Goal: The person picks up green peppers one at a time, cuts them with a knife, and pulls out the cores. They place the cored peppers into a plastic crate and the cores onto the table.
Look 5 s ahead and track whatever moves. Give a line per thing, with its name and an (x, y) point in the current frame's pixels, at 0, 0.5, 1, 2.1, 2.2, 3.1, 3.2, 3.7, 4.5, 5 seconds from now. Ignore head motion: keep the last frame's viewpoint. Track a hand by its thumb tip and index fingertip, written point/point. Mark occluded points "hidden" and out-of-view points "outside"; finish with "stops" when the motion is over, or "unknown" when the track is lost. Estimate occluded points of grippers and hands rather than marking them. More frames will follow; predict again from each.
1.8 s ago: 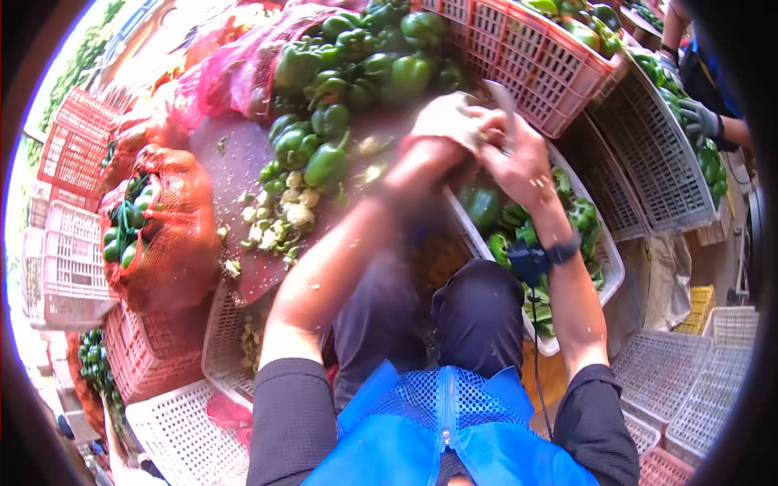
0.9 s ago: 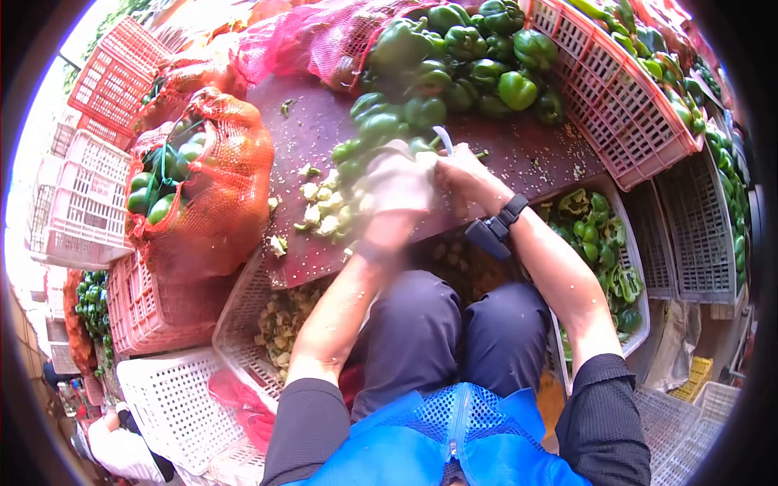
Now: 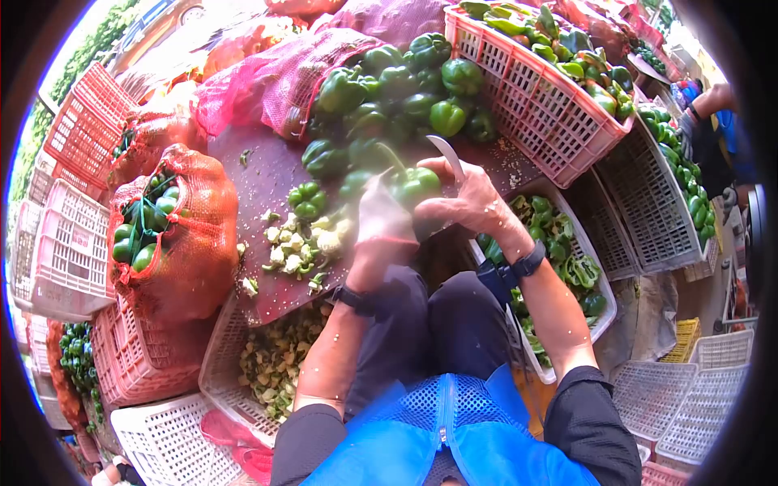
curved knife: (449, 158) (487, 176) (525, 196) (617, 258) (620, 271) (595, 265) (598, 266) (600, 270) (563, 212) (414, 142)
long-stemmed green pepper: (415, 187) (439, 177) (494, 195) (572, 247) (574, 252) (575, 273) (570, 270) (567, 267) (556, 195) hidden
left hand: (423, 211)/(408, 182) (447, 180)/(415, 153) (482, 183)/(474, 168) (539, 195)/(547, 199) (557, 219)/(553, 206) (561, 265)/(562, 260) (549, 266)/(551, 258) (530, 269)/(534, 259) (553, 212)/(542, 196) (281, 188)/(280, 173)
right hand: (422, 208)/(421, 166) (473, 216)/(468, 234) (496, 214)/(505, 171) (598, 247)/(592, 238) (603, 258)/(599, 252) (577, 278)/(582, 259) (580, 273)/(585, 258) (576, 262)/(583, 251) (534, 227)/(541, 202) (415, 174)/(414, 146)

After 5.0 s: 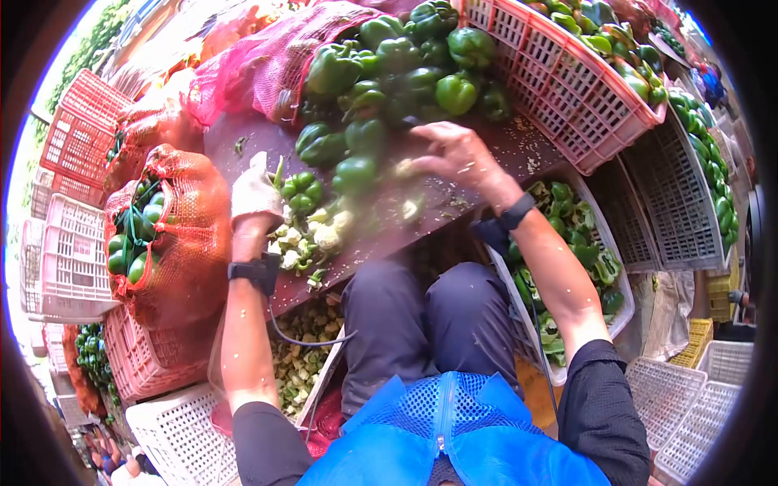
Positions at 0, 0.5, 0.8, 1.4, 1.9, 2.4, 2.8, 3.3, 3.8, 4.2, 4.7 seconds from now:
curved knife: (416, 124) (418, 126) (420, 128) (528, 199) (556, 203) (580, 206) (588, 220) (622, 248) (643, 273) (596, 244) (589, 226)
round green pepper: (355, 175) (347, 172) (388, 173) (477, 179) (483, 189) (534, 200) (544, 214) (552, 224) (575, 252) (557, 248) (560, 231)
left hand: (272, 181)/(271, 165) (299, 181)/(297, 150) (438, 186)/(448, 168) (463, 179)/(451, 153) (492, 162)/(510, 176) (535, 199)/(533, 175) (543, 221)/(544, 196) (535, 200)/(533, 203) (592, 234)/(591, 244) (552, 229)/(547, 235) (552, 226)/(544, 222)
right hand: (419, 162)/(416, 129) (366, 192)/(353, 147) (433, 199)/(426, 158) (537, 211)/(508, 249) (570, 228)/(559, 181) (559, 227)/(562, 194) (553, 237)/(557, 210) (593, 251)/(587, 234) (613, 286)/(629, 264) (585, 285)/(594, 255) (583, 254)/(590, 239)

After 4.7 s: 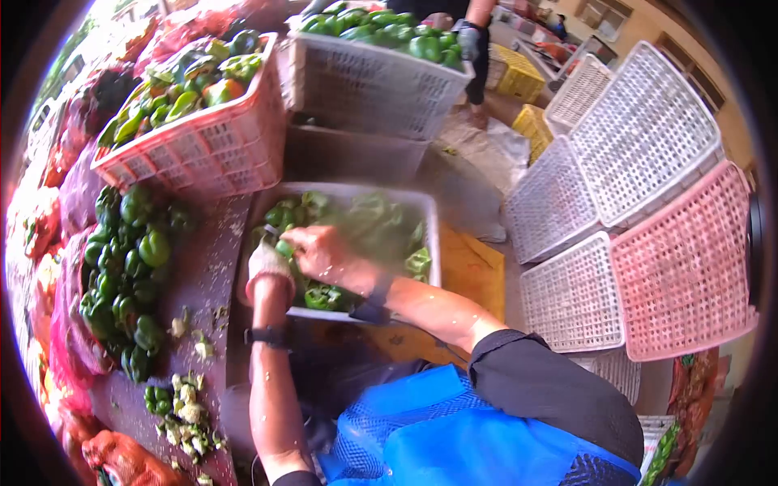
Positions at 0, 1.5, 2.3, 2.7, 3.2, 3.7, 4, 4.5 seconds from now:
curved knife: (275, 232) hidden hidden (192, 295) (214, 304) (195, 269) (213, 268) (309, 185)
light green pepper: (153, 248) (153, 248) (177, 277) (177, 289) (182, 290) (201, 280) (213, 280) (215, 273)
left hand: (281, 250)/(277, 253) (153, 336)/(152, 333) (179, 291)/(166, 279) (174, 297)/(154, 284) (132, 306)/(150, 288) (188, 296)/(174, 289) (214, 293)/(177, 277) (200, 267)/(208, 263)
right hand: (295, 251)/(285, 238) (162, 274)/(156, 229) (181, 308)/(169, 284) (192, 324)/(194, 302) (217, 324)/(239, 323) (189, 306)/(177, 263) (207, 298)/(195, 287) (281, 212)/(276, 201)

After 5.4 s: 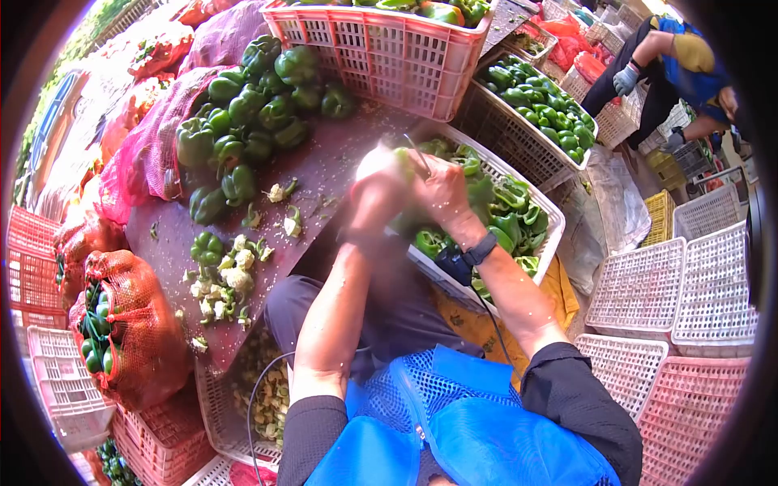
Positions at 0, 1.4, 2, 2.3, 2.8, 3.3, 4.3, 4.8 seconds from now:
curved knife: (417, 156) (339, 147) (274, 151) (245, 154) (298, 157) (317, 194) (367, 153) (406, 136)
dark green pepper: (239, 185) (239, 185) (234, 185) (238, 184) (268, 184) (286, 179) (335, 172) (349, 185)
left hand: (408, 171)/(399, 169) (300, 168)/(298, 165) (194, 230)/(210, 225) (227, 202)/(226, 194) (265, 179)/(246, 161) (251, 174)/(268, 157) (299, 153)/(325, 149) (329, 159)/(346, 158)
right hand: (406, 167)/(404, 149) (328, 183)/(322, 163) (245, 196)/(233, 175) (235, 186)/(239, 180) (280, 172)/(298, 196) (312, 199)/(341, 234) (342, 187)/(353, 146) (376, 177)/(369, 164)

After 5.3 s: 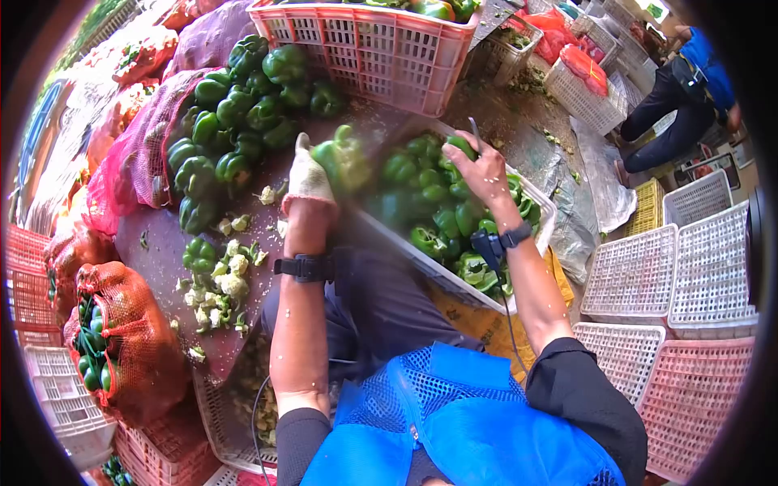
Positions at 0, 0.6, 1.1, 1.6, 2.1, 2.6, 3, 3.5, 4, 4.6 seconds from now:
curved knife: (475, 134) hidden hidden (486, 135) (397, 153) (342, 167) (321, 191) (242, 171) (271, 189) (311, 212)
dark green pepper: (342, 163) (371, 193) (378, 171) hidden hidden hidden hidden hidden hidden hidden
small lobed green pepper: (199, 255) (199, 255) (199, 255) (199, 255) (199, 255) (209, 240) (219, 225) (236, 202) (273, 201) (290, 193)
left hand: (316, 145)/(348, 143) (362, 168)/(372, 180) (370, 195)/(368, 188) (401, 172)/(389, 173) (376, 164)/(368, 151) (184, 233)/(183, 232) (192, 238)/(192, 241) (231, 215)/(212, 190) (262, 199)/(248, 179) (242, 184)/(269, 174)
right hand: (449, 146)/(463, 129) (394, 198)/(391, 173) (398, 177)/(399, 161) (446, 150)/(459, 141) (370, 192)/(374, 167) (318, 201)/(318, 196) (315, 220)/(315, 221) (236, 231)/(232, 193) (286, 220)/(266, 185) (311, 215)/(331, 241)

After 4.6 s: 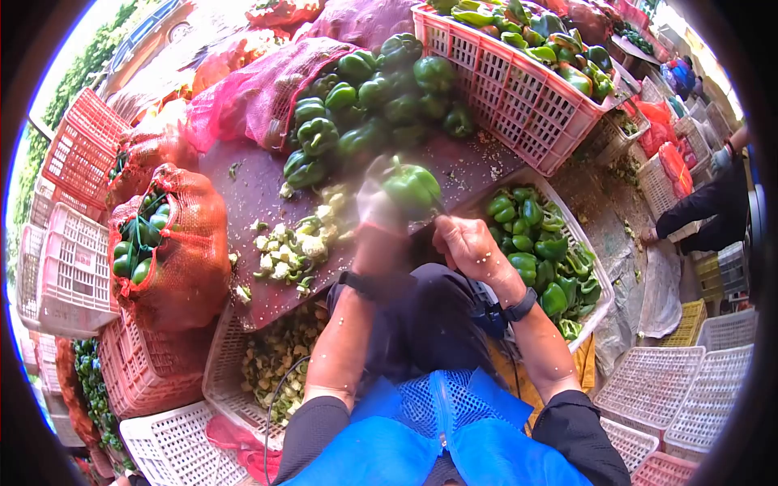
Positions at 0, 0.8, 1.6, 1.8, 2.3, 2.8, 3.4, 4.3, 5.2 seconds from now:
curved knife: (438, 215) (480, 171) (611, 236) (596, 232) hidden hidden (598, 221) hidden (497, 116)
small lobed green pepper: (410, 191) (435, 184) (496, 206) (522, 225) (514, 233) (531, 220) hidden hidden hidden
left hand: (380, 164)/(405, 166) (430, 181)/(433, 167) (487, 173)/(496, 193) (528, 214)/(525, 207) (521, 213)/(518, 220) (527, 221)/(516, 220) (542, 219)/(540, 208) (298, 186)/(307, 177) (462, 172)/(462, 162)
right hand: (442, 217)/(441, 247) (458, 207)/(466, 172) (587, 239)/(585, 229) (573, 244)/(588, 226) (531, 256)/(539, 222) (542, 235)/(543, 220) (570, 230)/(575, 229) (445, 172)/(451, 158) (477, 146)/(476, 147)

